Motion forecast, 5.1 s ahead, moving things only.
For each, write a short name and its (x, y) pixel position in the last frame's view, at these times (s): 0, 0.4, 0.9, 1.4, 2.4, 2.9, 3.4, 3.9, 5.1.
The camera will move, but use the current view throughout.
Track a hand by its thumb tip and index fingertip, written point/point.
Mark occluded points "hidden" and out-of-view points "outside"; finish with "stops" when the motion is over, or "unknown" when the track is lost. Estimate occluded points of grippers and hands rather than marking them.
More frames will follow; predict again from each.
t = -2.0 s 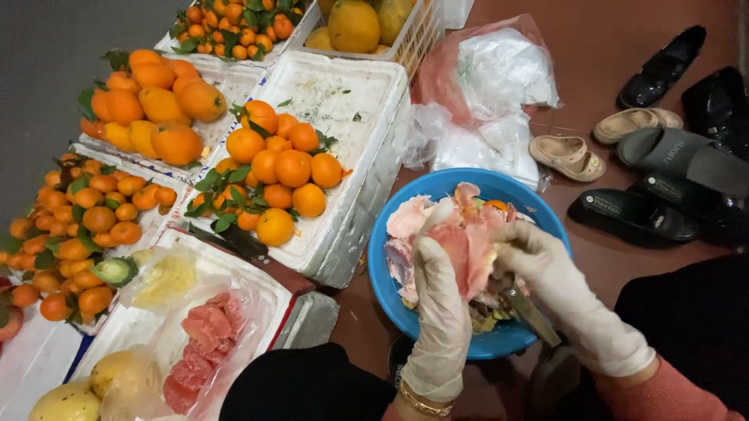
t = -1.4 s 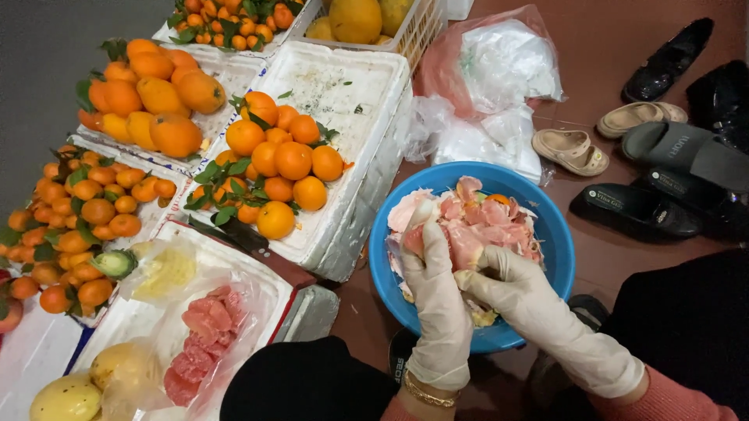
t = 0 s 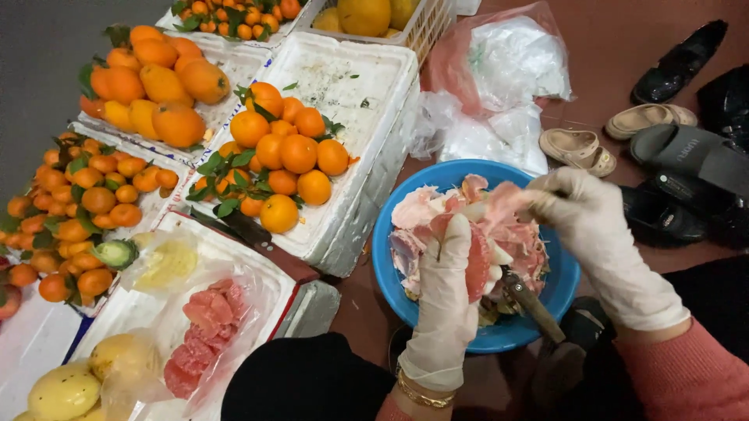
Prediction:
pink pomelo segment: (470, 257) (452, 244) (460, 236) (480, 256) (487, 265) (488, 266) (487, 263) (487, 261) (480, 254)
left hand: (457, 224)/(478, 211) (449, 239)/(442, 211) (433, 214)/(433, 192) (462, 227)/(457, 220) (469, 243)/(476, 232) (472, 242)/(479, 231) (474, 244)/(474, 229) (473, 243)/(465, 220) (474, 242)/(457, 213)
right hand: (529, 201)/(530, 201) (490, 254)/(496, 235) (471, 253)/(471, 231) (491, 251)/(486, 236) (506, 254)/(501, 242) (506, 255)/(502, 243) (498, 257)/(500, 241) (494, 257)/(498, 243) (511, 246)/(508, 240)

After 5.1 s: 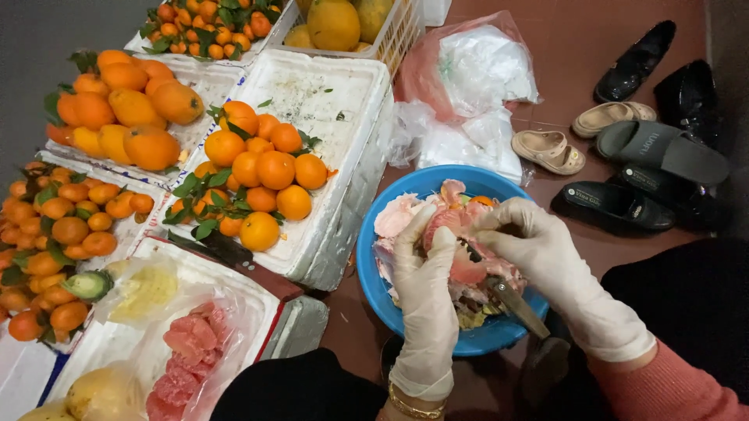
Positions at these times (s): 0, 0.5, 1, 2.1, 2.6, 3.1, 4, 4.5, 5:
pink pomelo segment: (456, 250) (451, 249) (449, 247) (438, 246) (430, 251) (425, 241) (419, 230) (408, 228) (412, 229)
knife with dark blade and wooden handle: (496, 284) (496, 284) (496, 284) hidden hidden (510, 258) (522, 305) (508, 298) (506, 296)
left hand: (449, 239)/(432, 212) (430, 234)/(432, 206) (423, 237)/(425, 206) (416, 225)/(421, 197) (383, 210)/(405, 190) (371, 200)/(398, 178) (375, 184)/(407, 176) (354, 196)/(390, 173) (372, 208)/(390, 175)
right hand: (485, 240)/(482, 235) (502, 221)/(506, 230) (487, 252)/(481, 237) (464, 260)/(462, 226) (483, 308)/(481, 264) (492, 256)/(497, 219) (500, 329)/(489, 247) (489, 325)/(481, 249) (482, 323)/(477, 238)

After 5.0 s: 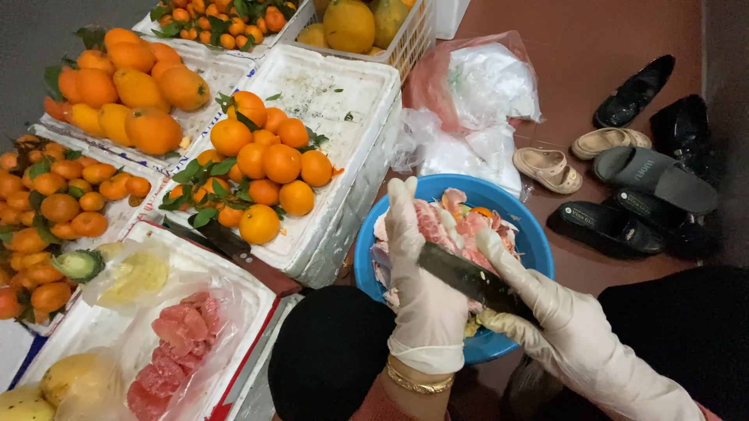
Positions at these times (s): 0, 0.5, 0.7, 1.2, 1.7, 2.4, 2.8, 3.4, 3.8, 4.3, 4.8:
pink pomelo segment: (433, 233) (437, 238) (441, 238) (461, 241) (476, 263) (469, 249) (474, 246) (485, 267) (472, 247) (485, 251) (473, 252)
knife with dark blade and wooden handle: (517, 304) (530, 313) (532, 311) (504, 295) (536, 286) (539, 316) (516, 299) (565, 255) (542, 316) (524, 289) (534, 309)
left hand: (400, 208)/(411, 180) (399, 192)/(425, 179) (404, 196)/(429, 183) (429, 208)/(457, 194) (458, 202)/(481, 192) (454, 205)/(480, 196) (459, 212)/(492, 205) (486, 210)/(513, 203) (452, 205)/(482, 190) (460, 216)/(485, 195) (449, 208)/(469, 190)
right hand: (490, 330)/(491, 246) (513, 349)/(503, 260) (511, 347)/(502, 258) (489, 332)/(482, 250) (530, 296)/(500, 239) (525, 354)/(517, 255) (497, 332)/(492, 248) (558, 253)/(536, 204) (528, 349)/(521, 257) (506, 325)/(507, 235) (518, 338)/(511, 246)

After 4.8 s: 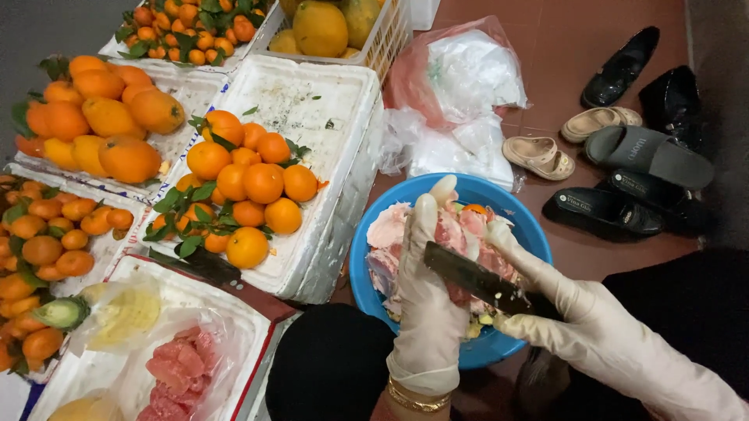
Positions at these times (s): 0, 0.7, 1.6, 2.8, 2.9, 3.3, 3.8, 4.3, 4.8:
pink pomelo segment: (453, 253) (471, 270) (461, 265) (476, 266) (479, 267) (466, 266) (468, 260) (463, 262) (465, 267)
knife with dark blade and wooden handle: (523, 304) (503, 272) (583, 256) (520, 323) (522, 315) (514, 324) (517, 333) (512, 333) (509, 319)
left hand: (423, 209)/(445, 187) (450, 219)/(473, 193) (446, 218)/(476, 185) (448, 240)/(469, 214) (450, 246)/(470, 215) (459, 242)/(466, 212) (459, 251)/(467, 212) (448, 251)/(447, 204) (452, 262)/(440, 225)
right hand: (509, 336)/(495, 240) (499, 304)/(480, 243) (583, 254)/(549, 207) (512, 348)/(492, 251) (510, 338)/(491, 243) (505, 348)/(478, 253) (508, 363)/(483, 262) (518, 362)/(483, 261) (498, 343)/(470, 250)

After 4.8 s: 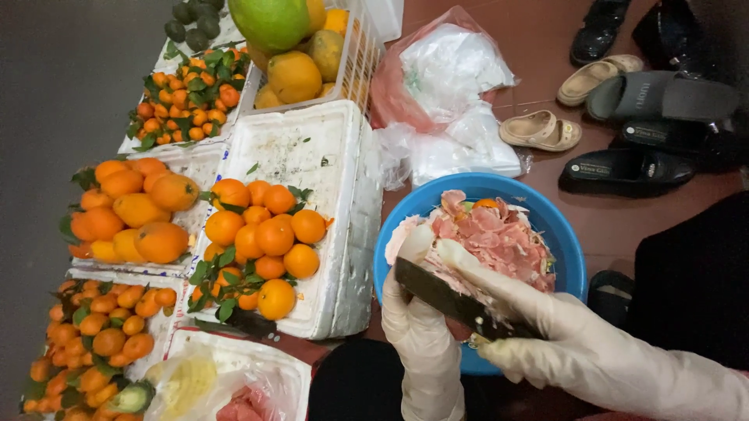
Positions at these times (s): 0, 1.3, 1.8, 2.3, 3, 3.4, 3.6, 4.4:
pink pomelo segment: (445, 287) (478, 326) (492, 323) (491, 308) (476, 330) (482, 336) (482, 336) (478, 316)
knife with dark blade and wooden handle: (503, 327) (543, 310) (549, 299) (530, 300) (537, 327) (535, 325) (535, 325) (505, 299)
left hand: (427, 288)/(416, 250) (466, 300)/(482, 266) (493, 297)/(502, 264) (485, 290)/(481, 253) (480, 315)/(456, 232) (496, 324)/(475, 237) (497, 322)/(476, 237) (482, 280)/(437, 216)
right hand: (495, 355)/(453, 265) (560, 314)/(498, 287) (577, 301)/(514, 291) (567, 293)/(529, 297) (554, 363)/(488, 300) (551, 362)/(491, 298) (553, 366)/(490, 305) (523, 325)/(485, 279)

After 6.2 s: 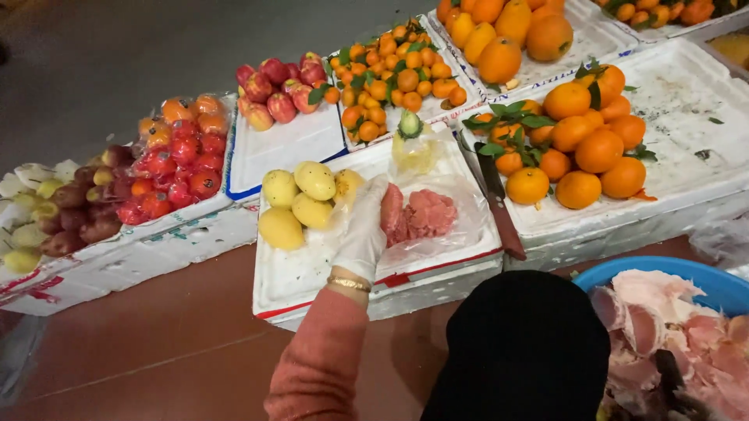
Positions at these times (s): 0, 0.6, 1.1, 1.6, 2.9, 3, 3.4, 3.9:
pink pomelo segment: (391, 210) (426, 209) (433, 216) hidden hidden hidden hidden hidden
knife with dark blade and wooden handle: (679, 400) (679, 400) (710, 415) outside outside outside outside outside
pomelo piece with pale pink membrane: (644, 327) (644, 327) (644, 327) (644, 327) (684, 328) (698, 331) outside outside
left hand: (386, 173)/(381, 178) (420, 182)/(411, 184) (413, 187)/(408, 188) (620, 187)/(607, 160) (747, 357)/(737, 351) (746, 354)/(739, 346) outside outside

